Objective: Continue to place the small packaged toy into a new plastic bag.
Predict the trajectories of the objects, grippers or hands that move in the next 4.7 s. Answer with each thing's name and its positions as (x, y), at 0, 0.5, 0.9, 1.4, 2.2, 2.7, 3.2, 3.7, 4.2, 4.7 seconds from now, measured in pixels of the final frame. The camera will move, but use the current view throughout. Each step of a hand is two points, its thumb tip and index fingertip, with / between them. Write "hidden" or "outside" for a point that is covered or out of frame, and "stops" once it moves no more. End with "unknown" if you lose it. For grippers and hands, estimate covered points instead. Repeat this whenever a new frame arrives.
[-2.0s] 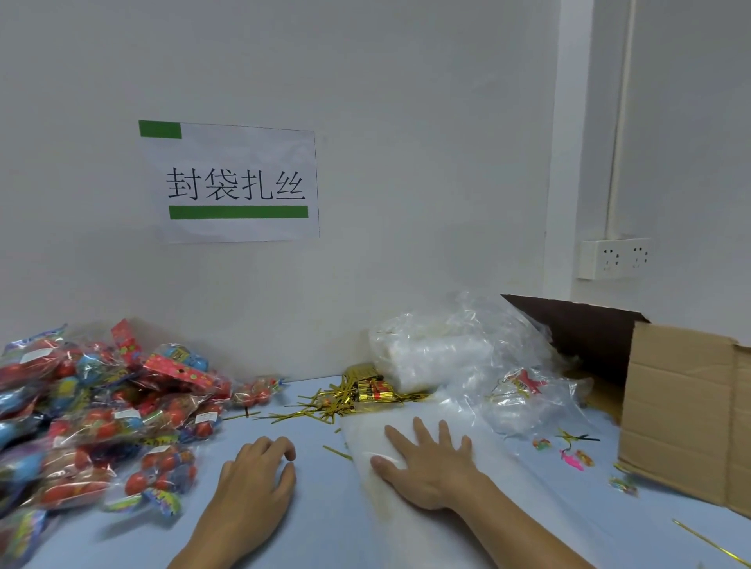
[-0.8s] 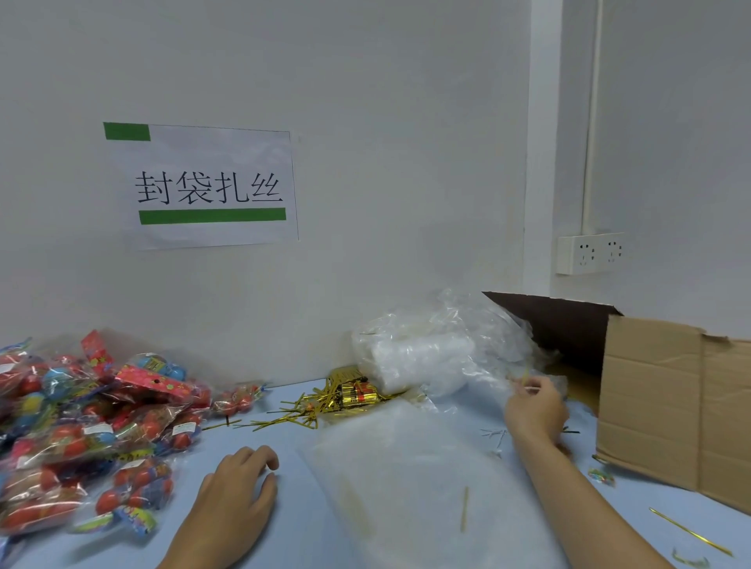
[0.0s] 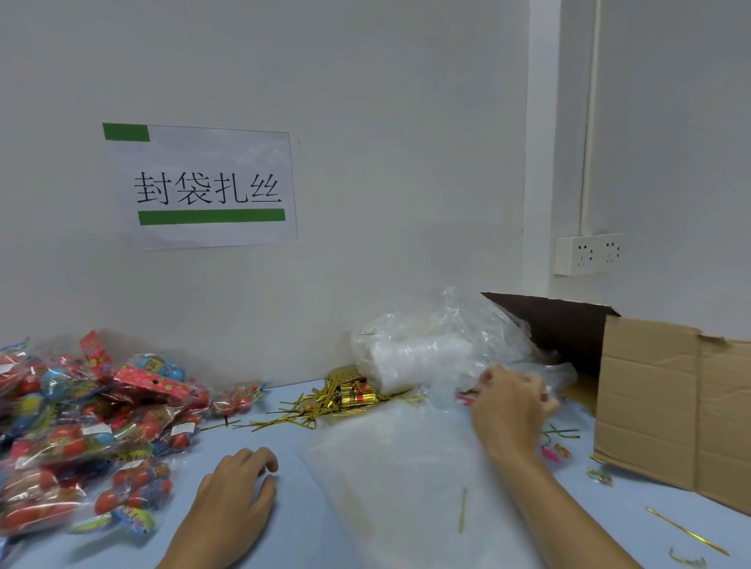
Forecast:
clear plastic bag: (417, 493) (417, 493) (399, 497) (350, 480) (247, 507) (246, 511) (273, 502) (289, 492) (297, 498) (296, 487)
left hand: (274, 465)/(283, 465) (275, 467)/(282, 467) (274, 466)/(281, 466) (282, 432)/(294, 436) (222, 447)/(217, 415) (183, 446)/(175, 437) (185, 468)/(184, 458) (183, 476)/(173, 460) (218, 473)/(231, 479) (212, 479)/(208, 455)
right hand: (496, 395)/(482, 384) (392, 422)/(379, 387) (364, 452)/(356, 448) (350, 400)/(332, 396) (313, 447)/(336, 397) (320, 479)/(331, 418) (384, 456)/(356, 419) (408, 428)/(370, 402) (405, 417)/(381, 375) (297, 516)/(285, 461)

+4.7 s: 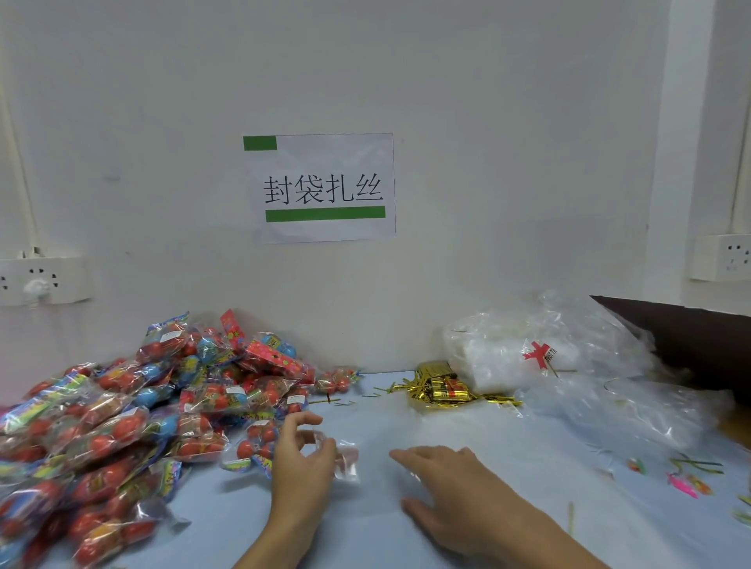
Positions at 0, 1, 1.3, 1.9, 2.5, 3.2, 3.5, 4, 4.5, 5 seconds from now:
clear plastic bag: (417, 463) (420, 463) (420, 461) (421, 461) (403, 448) (382, 447) (380, 440) (364, 428) (371, 435) (363, 440)
left hand: (326, 446)/(324, 424) (370, 457)/(366, 445) (388, 462)/(380, 455) (387, 458)/(373, 448) (362, 447)/(356, 420) (326, 429)/(334, 427) (335, 443)/(347, 443) (335, 448)/(352, 433) (365, 444)/(355, 430) (329, 440)/(328, 430)
right hand: (400, 492)/(388, 441) (391, 451)/(388, 416) (386, 455)/(375, 461) (399, 443)/(391, 448) (407, 448)/(392, 451) (409, 456)/(386, 422) (364, 452)/(380, 414) (364, 431)/(354, 425) (383, 448)/(381, 445) (389, 424)/(395, 415)

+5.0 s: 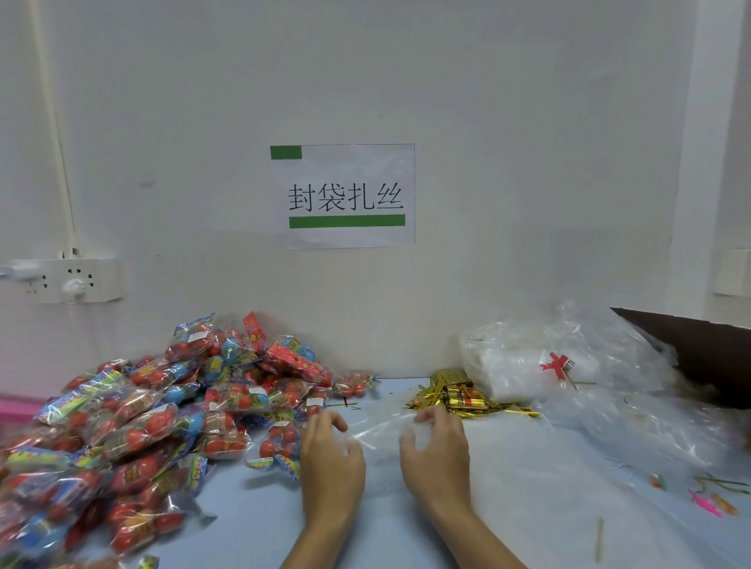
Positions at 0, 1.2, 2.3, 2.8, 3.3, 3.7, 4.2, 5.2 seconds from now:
clear plastic bag: (383, 443) (382, 443) (381, 438) (383, 441) (396, 417) (374, 423) (426, 408) (417, 384)
toy ball packet with blue header: (278, 447) (278, 447) (278, 447) (278, 447) (278, 447) (278, 447) (278, 447) (373, 426)
left hand: (348, 443)/(349, 432) (340, 467)/(349, 447) (362, 445)/(361, 421) (345, 455)/(359, 430) (372, 404)/(363, 396) (360, 440)/(350, 405) (336, 420)/(319, 384) (347, 409)/(368, 421)
right hand: (408, 429)/(413, 421) (424, 445)/(420, 445) (395, 440)/(408, 410) (414, 449)/(409, 419) (435, 429)/(440, 407) (390, 435)/(432, 389) (427, 418)/(457, 408) (352, 452)/(363, 404)

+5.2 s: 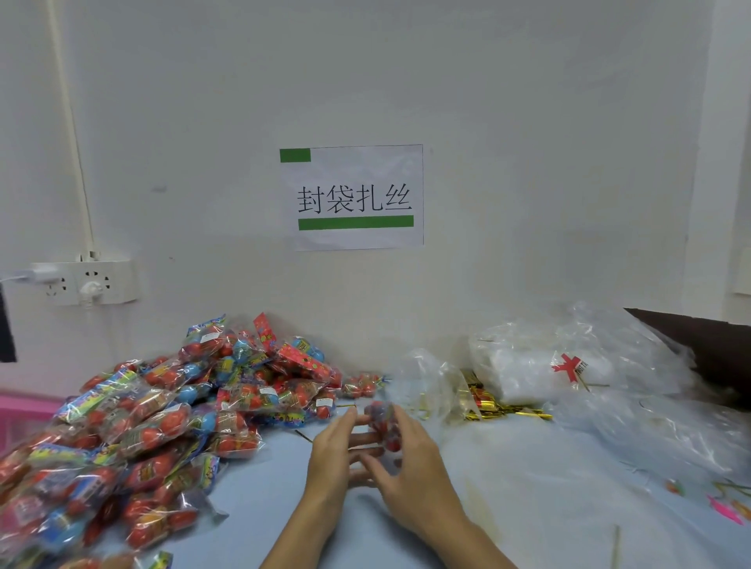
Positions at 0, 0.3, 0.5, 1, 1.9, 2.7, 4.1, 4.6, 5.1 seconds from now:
toy ball packet with blue header: (383, 427) (400, 434) (400, 434) (396, 435) (413, 430) (370, 439) (308, 456) stops
toy ball packet with red header: (248, 398) (248, 398) (248, 398) (265, 391) (360, 433) (372, 439) (330, 443) stops
flat stack of clear plastic bags: (573, 504) (573, 504) (573, 504) (573, 504) (573, 504) (573, 504) (571, 506) (582, 503) (593, 501)
left hand: (356, 410)/(377, 422) (347, 438)/(358, 446) (326, 434)/(329, 430) (271, 401)/(261, 417) (356, 428)/(342, 420) (369, 447)/(350, 434) (454, 510)/(480, 502) unknown
right hand: (361, 453)/(372, 405) (398, 437)/(407, 433) (397, 440)/(404, 435) (397, 437)/(401, 423) (404, 442)/(409, 445) (375, 417)/(366, 423) (450, 402)/(437, 388) (434, 390)/(416, 380) (434, 417)/(415, 405)

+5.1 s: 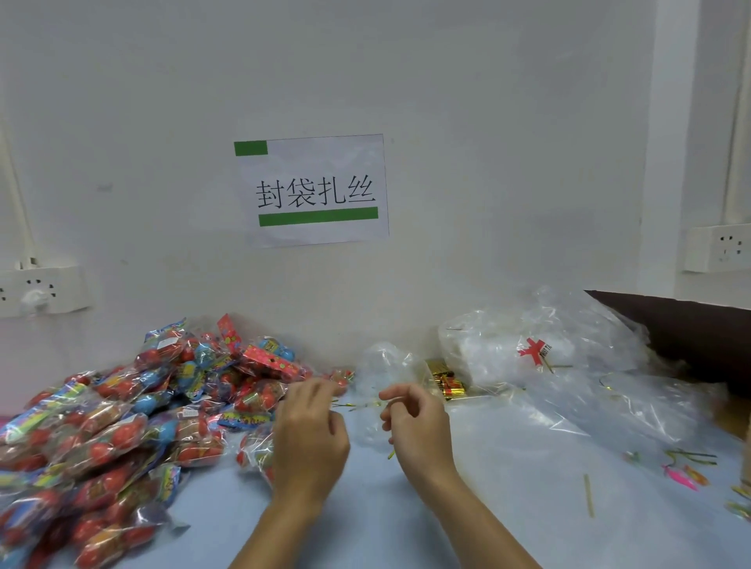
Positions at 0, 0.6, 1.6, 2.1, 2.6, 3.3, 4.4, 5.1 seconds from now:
clear plastic bag: (387, 381) (387, 381) (387, 381) (387, 381) (387, 381) (387, 381) (312, 427) (298, 442)
toy ball packet with blue header: (261, 458) (299, 478) (266, 446) (320, 443) (342, 438) (343, 438) (428, 400) (407, 400)
toy ball packet with red header: (268, 448) (305, 460) (359, 454) (340, 445) (341, 448) (343, 464) (421, 415) (392, 434)
left hand: (323, 423)/(332, 401) (327, 445)/(304, 432) (267, 431)/(245, 425) (310, 416)/(300, 403) (341, 423)/(331, 408) (329, 413)/(339, 417) (282, 430)/(252, 416) (271, 440)/(265, 437)
right hand: (399, 409)/(379, 399) (342, 436)/(344, 410) (397, 432)/(384, 435) (362, 424)/(347, 417) (344, 427)/(354, 418) (329, 440)/(327, 436) (418, 393)/(430, 387) (395, 394)/(399, 387)

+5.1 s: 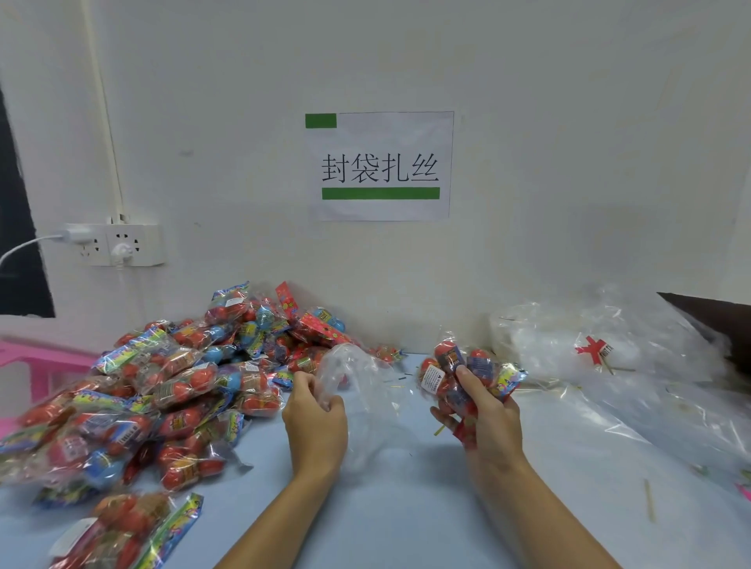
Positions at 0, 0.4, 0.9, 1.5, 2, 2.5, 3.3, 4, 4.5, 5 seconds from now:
clear plastic bag: (358, 405) (374, 390) (390, 381) (411, 374) (394, 372) (420, 367) (427, 390) (440, 397) (468, 393) (439, 397)
toy ball packet with blue header: (472, 378) (418, 401) (419, 398) (445, 387) (436, 392) (448, 380) (438, 385) (439, 393) (472, 383) (454, 384)
toy ball packet with red header: (467, 405) (430, 428) (428, 408) (449, 396) (446, 401) (437, 403) (441, 397) (441, 409) (474, 397) (441, 409)
left hand: (326, 401)/(323, 397) (356, 389)/(347, 387) (375, 380)/(378, 392) (433, 416)/(435, 410) (423, 418)/(427, 418) (391, 378)/(387, 383) (415, 384)/(399, 340) (406, 386)/(401, 378) (419, 418)/(414, 434) (407, 408)/(404, 393)
right hand: (452, 372)/(455, 366) (402, 404)/(390, 393) (402, 400)/(409, 390) (427, 384)/(451, 391) (412, 407)/(427, 397) (429, 394)/(443, 390) (412, 389)/(427, 376) (418, 416)/(431, 410) (449, 380)/(471, 377) (443, 398)/(452, 402)

